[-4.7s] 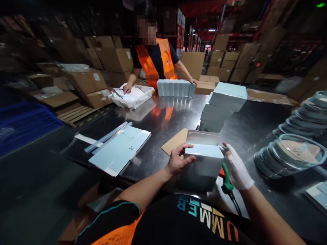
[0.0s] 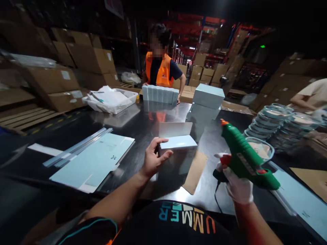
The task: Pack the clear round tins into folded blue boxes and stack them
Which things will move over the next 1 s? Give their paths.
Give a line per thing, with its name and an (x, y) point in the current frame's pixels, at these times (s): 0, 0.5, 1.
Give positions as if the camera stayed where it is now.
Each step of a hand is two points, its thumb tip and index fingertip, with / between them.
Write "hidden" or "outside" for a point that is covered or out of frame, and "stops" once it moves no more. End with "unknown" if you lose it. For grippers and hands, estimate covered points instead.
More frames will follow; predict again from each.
light blue folding box: (176, 155) (181, 155) (180, 162)
left hand: (172, 149)/(168, 142) (183, 156)/(176, 146) (174, 148)/(170, 141)

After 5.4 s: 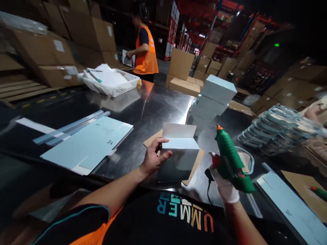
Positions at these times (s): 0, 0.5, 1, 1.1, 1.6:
left hand: (171, 152)/(168, 142) (178, 158)/(173, 147) (171, 153)/(167, 144) (172, 155)/(170, 145) (172, 161)/(172, 146)

